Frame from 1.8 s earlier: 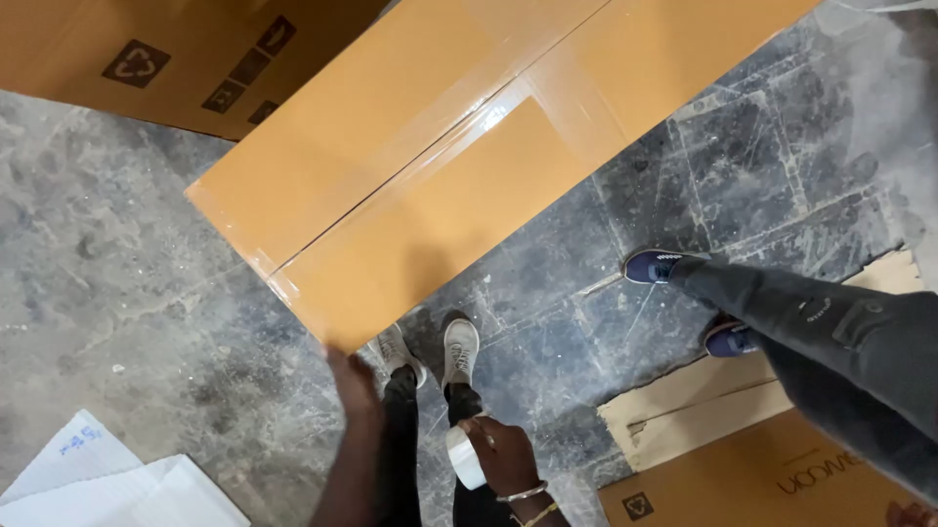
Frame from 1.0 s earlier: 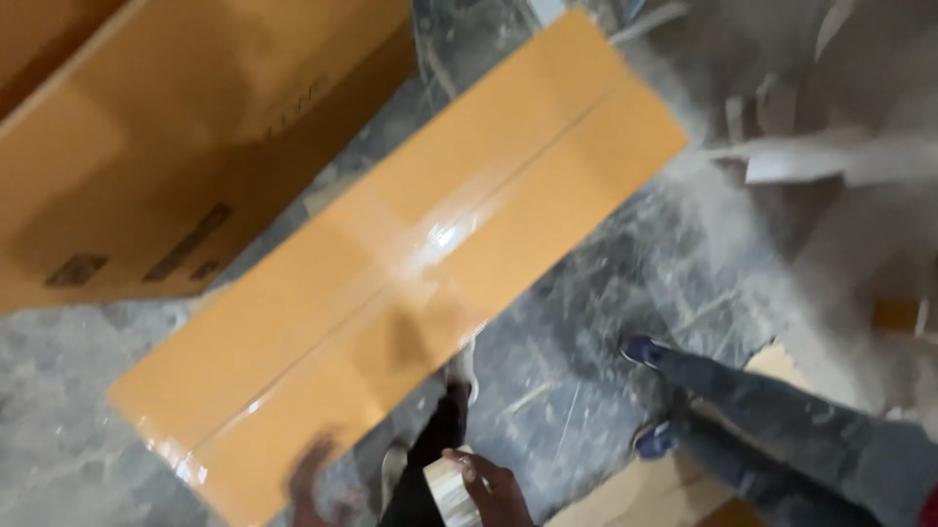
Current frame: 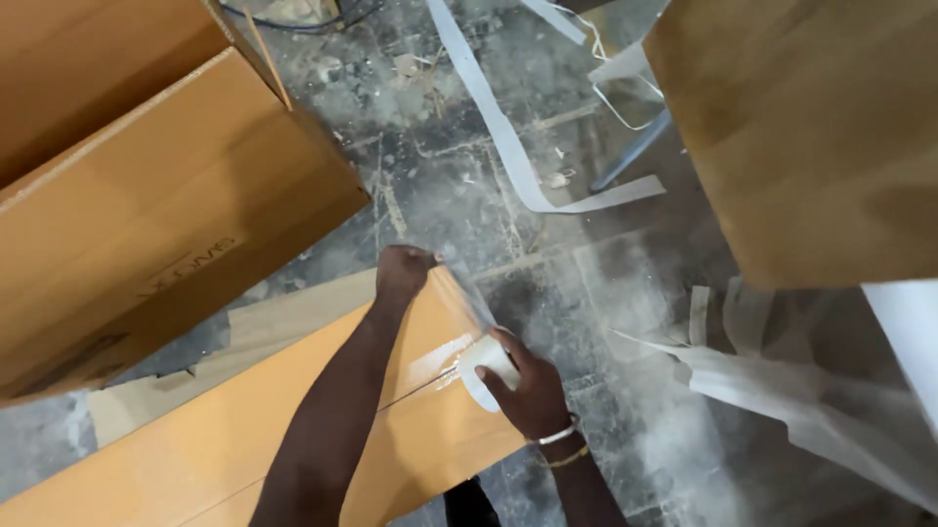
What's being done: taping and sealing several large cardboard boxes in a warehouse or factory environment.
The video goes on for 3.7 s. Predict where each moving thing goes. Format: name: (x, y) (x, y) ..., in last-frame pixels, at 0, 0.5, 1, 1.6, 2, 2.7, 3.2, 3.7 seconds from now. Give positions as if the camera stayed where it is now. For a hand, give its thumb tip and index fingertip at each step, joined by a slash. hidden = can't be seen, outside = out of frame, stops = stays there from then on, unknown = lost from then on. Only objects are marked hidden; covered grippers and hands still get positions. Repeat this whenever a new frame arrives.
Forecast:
roll of clear tape: (487, 372) (508, 380) (545, 451) (503, 488) (500, 503) (537, 492) outside (590, 510)
left hand: (434, 256)/(426, 261) (451, 262)/(448, 269) (458, 271)/(453, 269) (484, 310)/(463, 289) (598, 455)/(591, 435) (548, 458)/(552, 454) (514, 438)/(537, 409) outside
right hand: (480, 369)/(495, 329) (504, 372)/(511, 364) (533, 431)/(550, 435) (519, 442)/(506, 448) (518, 466)/(515, 452) (547, 469)/(549, 473) outside (598, 509)/(600, 484)

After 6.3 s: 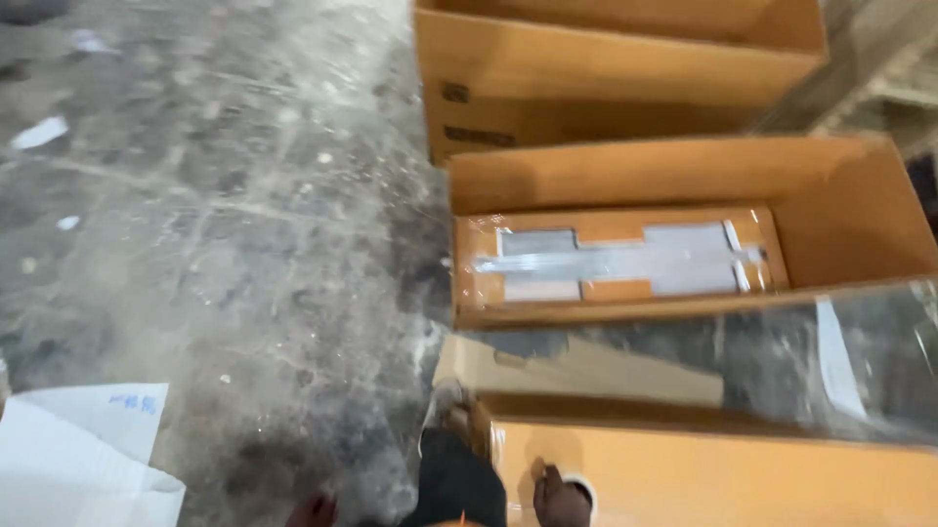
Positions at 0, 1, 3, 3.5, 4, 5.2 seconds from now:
roll of clear tape: (576, 495) (565, 385) (809, 220) (810, 233) (808, 223) (745, 45)
long brown cardboard box: (667, 234) (623, 270) (581, 310) (594, 318) (586, 302) (615, 280)
left hand: (334, 490)/(333, 503) (509, 282)/(497, 285) (460, 318)/(445, 322) (549, 310)/(540, 303) (560, 252)/(537, 234) (445, 239)/(442, 257)
right hand: (538, 470)/(546, 456) (583, 377)/(586, 376) (781, 210)/(780, 213) (772, 227)/(782, 233) (772, 217)/(776, 219) (740, 64)/(740, 63)

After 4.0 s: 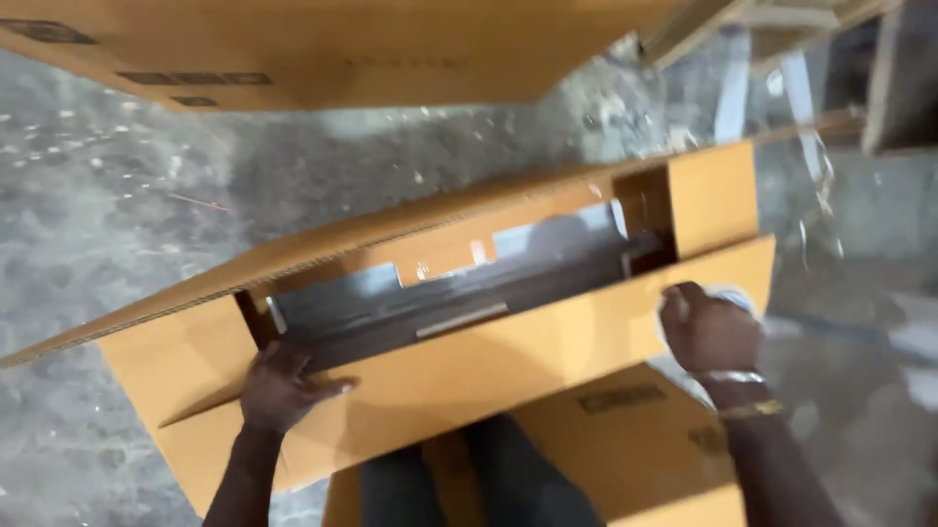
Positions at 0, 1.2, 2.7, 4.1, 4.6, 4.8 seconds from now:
roll of clear tape: (714, 319) (624, 28) (622, 197) (731, 270) stops
long brown cardboard box: (454, 315) (453, 321) (403, 341) (625, 281) (656, 291) (682, 287)
thin cardboard strip: hidden hidden hidden (772, 195) (742, 199) (744, 96)
left hand: (353, 399)/(313, 369) (148, 424)/(171, 426) (357, 277)/(302, 255) (571, 306)/(555, 244) (733, 174)/(743, 156) (730, 140)/(722, 143)
right hand: (664, 302)/(672, 294) (611, 84)/(613, 70) (572, 250)/(581, 238) (703, 276)/(710, 263) stops

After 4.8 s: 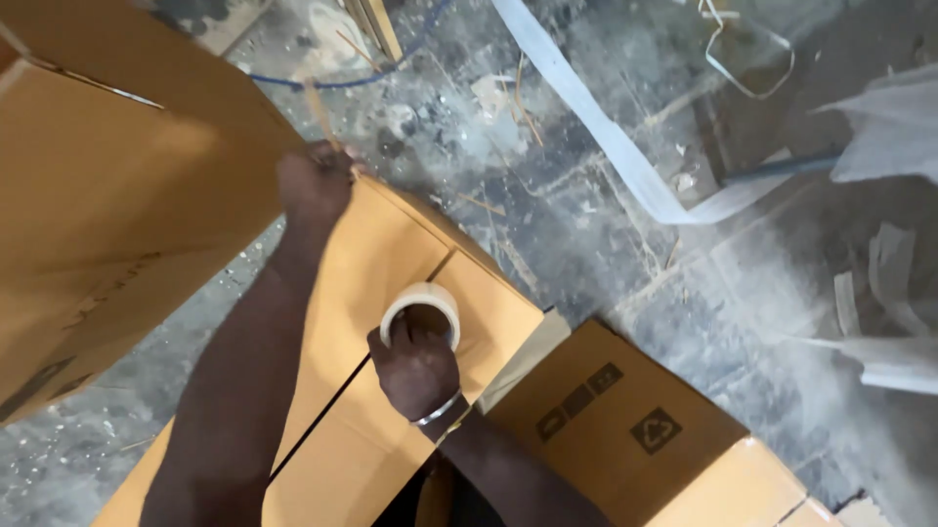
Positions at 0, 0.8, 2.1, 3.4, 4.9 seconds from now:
roll of clear tape: (421, 319) (417, 323) (586, 267) (252, 317) (250, 310)
long brown cardboard box: (330, 403) (310, 423) (318, 395) (317, 424) (317, 404)
left hand: (361, 160)/(365, 163) (314, 157)/(219, 126) (392, 423)/(314, 360) (159, 464)/(110, 457) outside/(127, 519)
right hand: (385, 355)/(382, 337) (379, 356)/(378, 342) (559, 269)/(554, 258) (245, 341)/(232, 327) (256, 338)/(239, 328)

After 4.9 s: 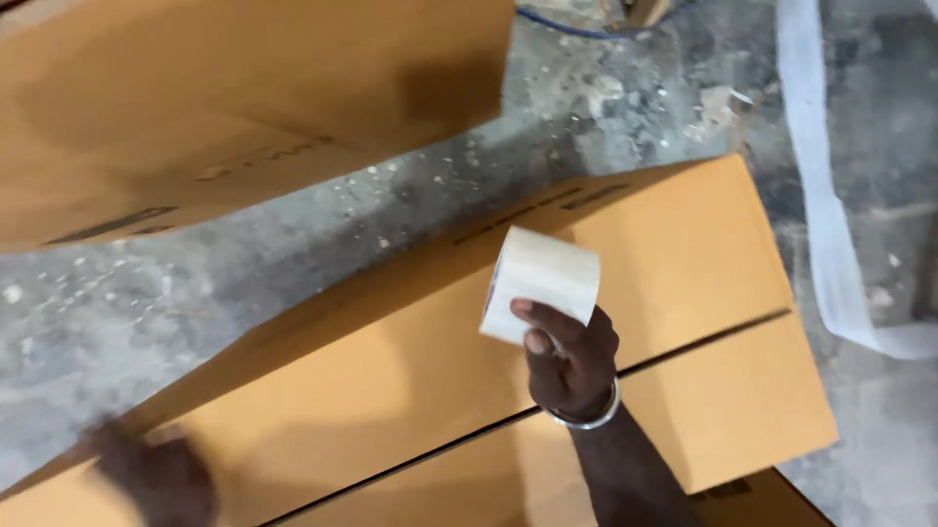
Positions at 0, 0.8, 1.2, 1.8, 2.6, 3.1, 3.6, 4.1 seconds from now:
roll of clear tape: (541, 288) (280, 461) (287, 460) (284, 472) (289, 464) (294, 456) (314, 440) (335, 430)
long brown cardboard box: (469, 395) (439, 423) (414, 437) (414, 437) (414, 437) (434, 436) (461, 403) (373, 455)
left hand: (261, 498)/(233, 450) (254, 440)/(229, 396) (295, 466)/(280, 431) (292, 327)/(286, 309) (299, 345)/(269, 294) (335, 324)/(353, 322) (4, 484)/outside (10, 511)/outside
right hand: (529, 326)/(522, 307) (291, 475)/(253, 459) (285, 493)/(294, 394) (287, 509)/(297, 432) (300, 486)/(304, 444) (299, 480)/(331, 455) (316, 465)/(346, 428) (328, 460)/(374, 422)

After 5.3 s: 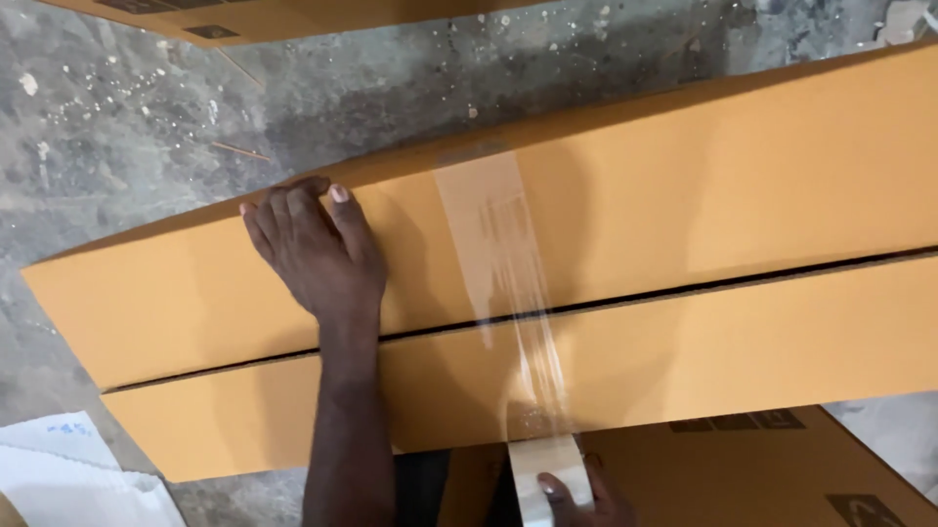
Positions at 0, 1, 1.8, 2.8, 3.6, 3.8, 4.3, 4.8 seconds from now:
roll of clear tape: (551, 477) (505, 438) outside (518, 409) outside outside (80, 491) (96, 430)
long brown cardboard box: (513, 300) (542, 271) stops
left hand: (339, 195)/(324, 196) outside/(617, 491) (533, 433)/(524, 426) (497, 454)/(500, 406) outside/(486, 475) outside/(368, 500) (65, 425)/(78, 410) (139, 360)/(153, 350)
right hand: (545, 476)/(557, 461) (553, 423)/(544, 404) outside (547, 412)/(546, 387) (550, 486)/(513, 459) outside/(405, 456) (64, 497)/(71, 435) (79, 409)/(83, 382)

